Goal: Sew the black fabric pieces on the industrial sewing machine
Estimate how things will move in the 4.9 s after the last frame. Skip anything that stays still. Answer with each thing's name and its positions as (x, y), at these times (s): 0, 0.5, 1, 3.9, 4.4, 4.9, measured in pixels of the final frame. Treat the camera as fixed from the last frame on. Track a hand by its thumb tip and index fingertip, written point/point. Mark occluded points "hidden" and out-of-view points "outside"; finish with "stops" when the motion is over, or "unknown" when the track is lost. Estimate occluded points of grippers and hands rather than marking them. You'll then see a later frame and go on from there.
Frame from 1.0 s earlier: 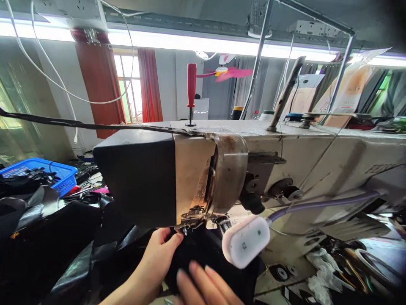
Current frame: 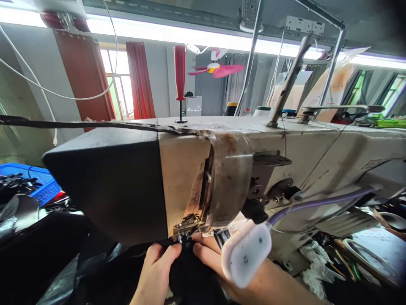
black fabric piece with grey lining: (189, 275) (187, 270) (185, 268) (149, 269) (136, 260) (122, 278)
left hand: (176, 241)/(177, 250) (173, 238)/(175, 247) (164, 235)/(167, 247) unknown

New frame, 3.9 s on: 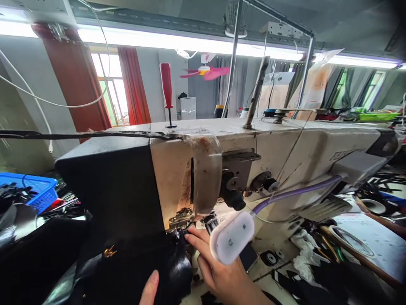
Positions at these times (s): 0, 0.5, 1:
black fabric piece with grey lining: (149, 264) (137, 257) (124, 274)
right hand: (204, 252)/(188, 236) (207, 246)/(189, 230) outside/(261, 286)

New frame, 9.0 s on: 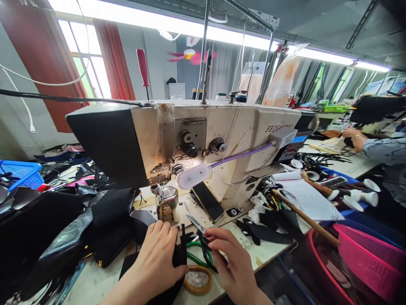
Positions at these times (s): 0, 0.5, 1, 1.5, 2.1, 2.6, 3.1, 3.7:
black fabric piece with grey lining: (162, 271) (112, 288) outside outside outside outside outside outside
small black fabric tab: (171, 268) (153, 278) (106, 285) (110, 294) hidden hidden hidden hidden
left hand: (180, 261)/(177, 244) (111, 303)/(123, 274) (104, 304)/(120, 287) outside/(128, 293) outside/(125, 294) (120, 296)/(134, 284) (122, 295)/(138, 292) (123, 289)/(138, 283)
right hand: (213, 250)/(208, 251) (153, 280)/(159, 276) (106, 304)/(107, 268) outside/(117, 279) (125, 299)/(132, 277) (127, 302)/(133, 279) (126, 298)/(137, 296) (128, 301)/(136, 287)

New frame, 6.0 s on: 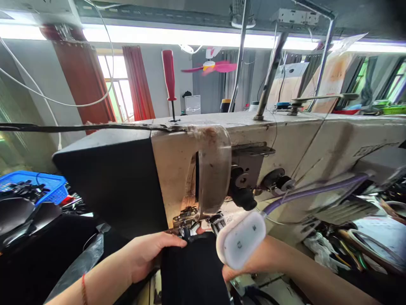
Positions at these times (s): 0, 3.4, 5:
left hand: (187, 245)/(188, 241) (183, 233)/(187, 227) (178, 237)/(168, 244)
right hand: (219, 284)/(219, 269) (188, 273)/(180, 252) unknown

